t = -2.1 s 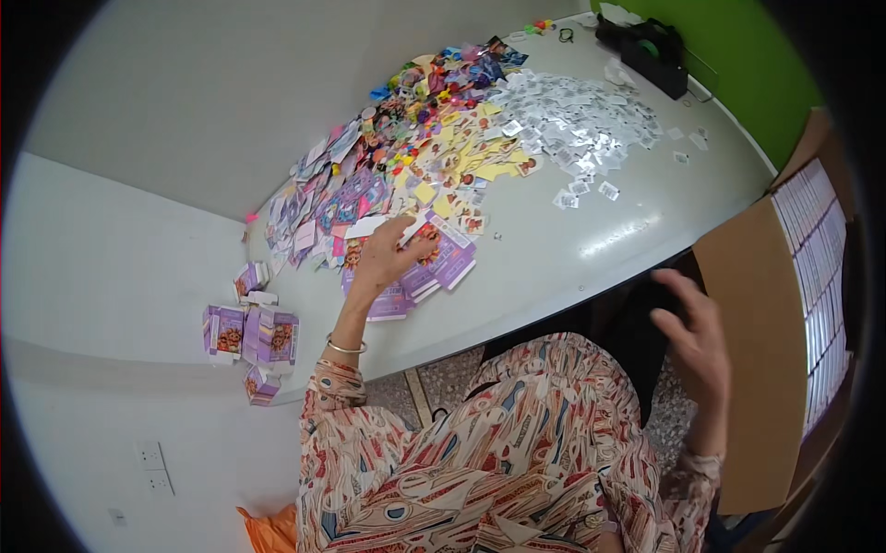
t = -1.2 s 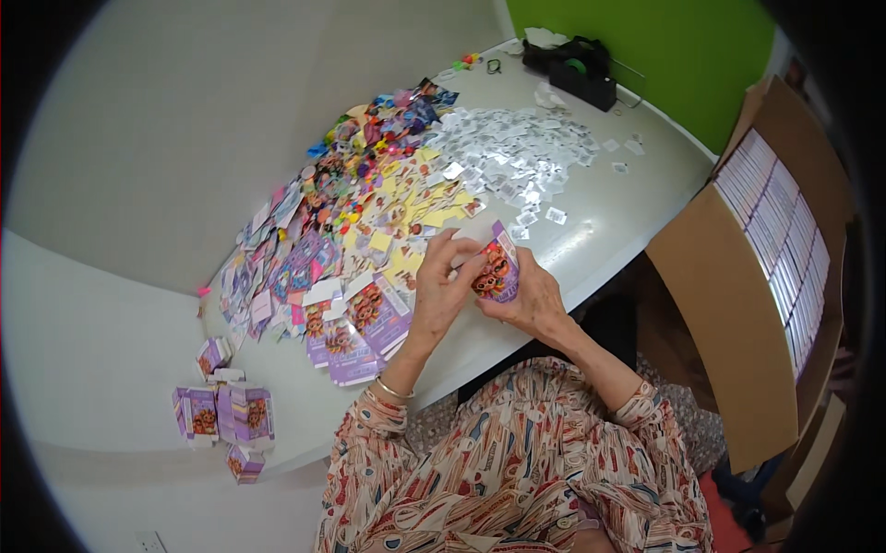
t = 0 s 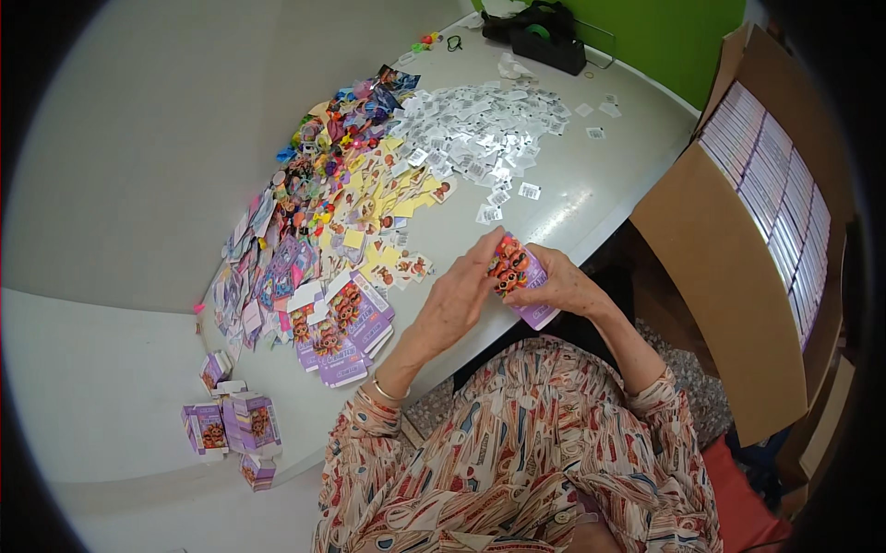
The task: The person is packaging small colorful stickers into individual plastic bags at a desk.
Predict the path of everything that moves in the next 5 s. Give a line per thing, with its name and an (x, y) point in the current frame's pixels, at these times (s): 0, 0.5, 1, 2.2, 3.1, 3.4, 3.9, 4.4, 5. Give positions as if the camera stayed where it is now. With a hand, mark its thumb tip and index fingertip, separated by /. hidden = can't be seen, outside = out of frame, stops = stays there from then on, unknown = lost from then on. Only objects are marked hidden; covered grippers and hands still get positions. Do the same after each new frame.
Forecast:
purple cartoon carton: (522, 281) (514, 285) (518, 288) (540, 234) stops
purple cartoon carton: (361, 311) (361, 311) (361, 311) (445, 267) (475, 310) (483, 310) (479, 313) stops
left hand: (499, 275)/(499, 234) (481, 257)/(484, 246) (490, 280)/(491, 254) (425, 254)/(419, 246) (446, 327)/(448, 254) (458, 327)/(457, 275) (430, 286)/(433, 272) (446, 302)/(439, 273) (418, 288)/(426, 277)
right hand: (508, 302)/(507, 271) (509, 309)/(511, 277) (510, 311)/(514, 276) (435, 300)/(460, 242) (460, 307)/(454, 302) (467, 282)/(461, 293) (474, 284)/(471, 278) (483, 287)/(477, 276) (480, 291)/(485, 289)

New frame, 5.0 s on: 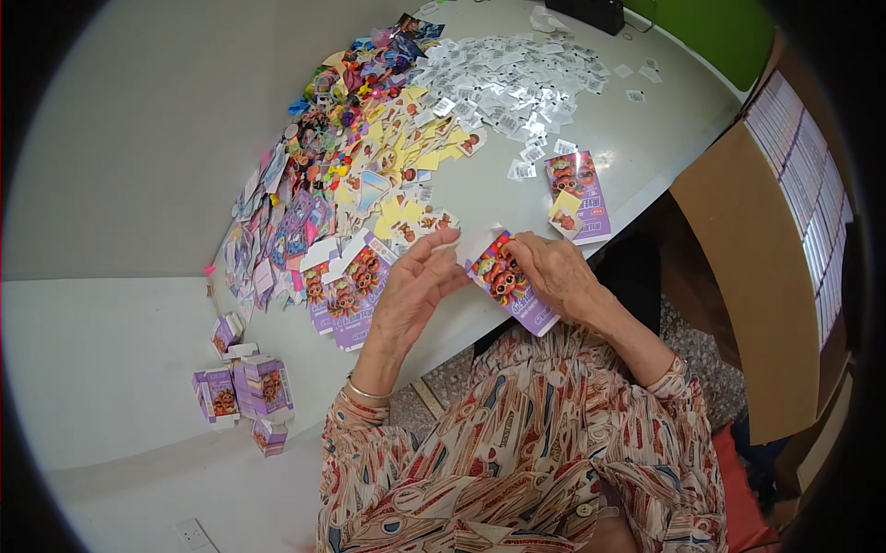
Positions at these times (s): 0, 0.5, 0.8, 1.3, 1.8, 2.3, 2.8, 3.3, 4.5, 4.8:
purple cartoon carton: (512, 282) (506, 282) (496, 265) (507, 271) (501, 268) (503, 276) (506, 278) (503, 279) (644, 218) (599, 224)
yellow-backed cartoon sticker: (565, 212) (565, 212) (565, 212) (565, 212) (565, 212) (565, 212) (565, 212) (565, 212) (552, 205) (502, 199)
left hand: (446, 247)/(454, 235) (475, 265)/(487, 247) (474, 244)/(479, 226) (487, 266)/(484, 232) (477, 248)/(484, 237) (480, 284)/(485, 251) (488, 274)/(489, 243) (487, 266)/(490, 235) (557, 214)/(542, 190) (498, 200)/(498, 190)
right hand: (513, 253)/(516, 251) (501, 281)/(509, 239) (499, 307)/(511, 225) (503, 306)/(519, 229) (505, 301)/(518, 231) (503, 312)/(513, 233) (507, 310)/(515, 233) (506, 312)/(515, 234) (607, 250)/(647, 186) (587, 256)/(615, 186)

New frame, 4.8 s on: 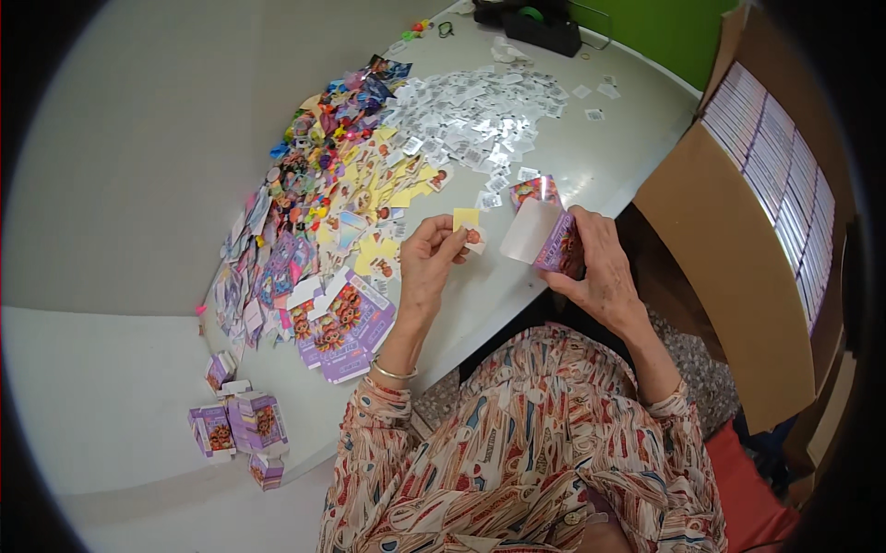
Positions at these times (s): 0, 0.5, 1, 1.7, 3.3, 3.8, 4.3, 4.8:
purple cartoon carton: (556, 243) (516, 253) (533, 250) (541, 261) (573, 230) (531, 247) (489, 259) (471, 248)
yellow-backed cartoon sticker: (468, 229) (469, 251) (490, 246) (498, 257) hidden hidden hidden hidden
pale blue card: (350, 228) (350, 228) (350, 228) (350, 228) (350, 228) (350, 228) (355, 222) (389, 229)
left hand: (464, 231)/(464, 222) (455, 247)/(461, 224) (476, 239)/(482, 222) (486, 245)/(494, 228) (487, 208)/(474, 206) (504, 248)/(505, 239) (359, 232)/(344, 203) (378, 211)/(376, 195)
right hand: (553, 275)/(573, 205) (532, 285)/(529, 214) (535, 286)/(545, 215) (546, 319)/(526, 242) (559, 262)/(588, 196) (533, 279)/(539, 209) (487, 290)/(495, 220) (473, 281)/(480, 217)

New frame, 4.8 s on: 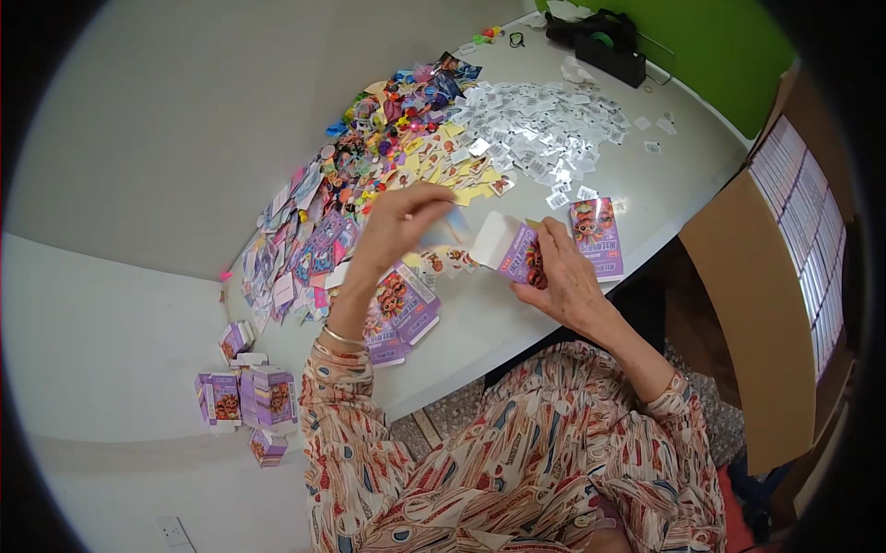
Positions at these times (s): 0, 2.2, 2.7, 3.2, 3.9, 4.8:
purple cartoon carton: (522, 257) (510, 244) (513, 247) (509, 249) (528, 250) (520, 257)
round orange toy: hidden (465, 208) (487, 235) (502, 247) (520, 262) hidden
left hand: (438, 206)/(437, 190) (467, 210)/(472, 199) (482, 228)/(485, 206) (453, 185)/(459, 178) (486, 270)/(488, 249) (502, 259)/(503, 249)
right hand: (519, 290)/(535, 228) (503, 272)/(530, 219) (504, 277)/(530, 222) (503, 279)/(529, 223) (514, 283)/(549, 220) (512, 289)/(542, 225)

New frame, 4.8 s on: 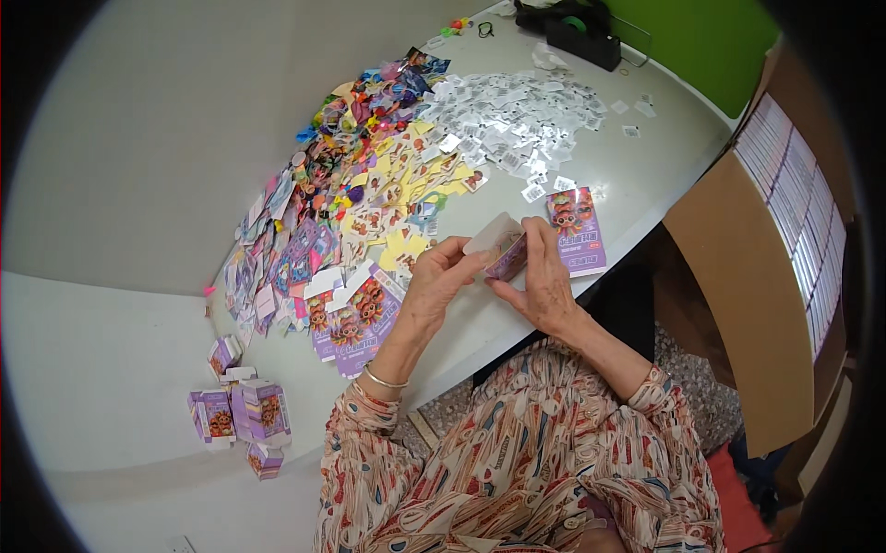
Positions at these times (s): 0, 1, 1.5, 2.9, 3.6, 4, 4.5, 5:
purple cartoon carton: (576, 229) (576, 229) (576, 229) (576, 229) (583, 213) (601, 201) (640, 202) (638, 212)
purple cartoon carton: (504, 253) (517, 253) (504, 247) (523, 260) (627, 147) stops
left hand: (485, 256)/(486, 245) (498, 264)/(499, 234) (493, 253)/(490, 228) (503, 272)/(499, 251) (592, 261)/(582, 218) (550, 174)/(567, 186) (541, 210)/(520, 192) (535, 206)/(526, 196)
right hand: (497, 285)/(526, 218) (524, 248)/(523, 217) (495, 277)/(517, 214) (508, 282)/(534, 215) (611, 197)/(617, 169) (589, 225)/(618, 159) (622, 230)/(661, 183) (621, 240)/(658, 196)

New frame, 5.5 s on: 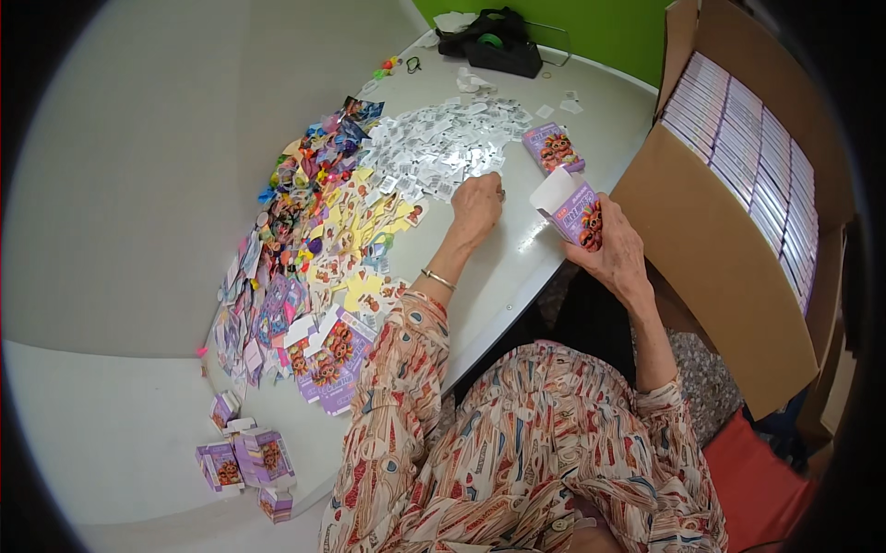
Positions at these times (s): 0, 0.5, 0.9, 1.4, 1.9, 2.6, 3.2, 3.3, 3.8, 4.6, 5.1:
purple cartoon carton: (570, 219) (571, 226) (531, 238) (484, 240) (480, 244) (476, 247) (466, 256) (467, 256) (468, 262) (477, 253) (462, 260)
small bagged blue-green toy: (378, 250) (378, 250) (378, 250) (378, 250) (378, 250) (378, 250) (378, 250) (379, 250) (383, 250) (387, 249) (432, 255)
pink patterned card: hidden hidden hidden hidden hidden (288, 290) (315, 225) (362, 221) (451, 246) (464, 240) (449, 241)
left hand: (497, 194)/(495, 192) (480, 191)/(475, 196) (511, 222)/(509, 214) (382, 240)/(375, 231) (354, 233)/(356, 230) (293, 291)/(277, 290) (309, 229)/(288, 215) (356, 230)/(328, 209) (435, 257)/(434, 251) (377, 246)/(375, 241) (427, 245)/(434, 233)

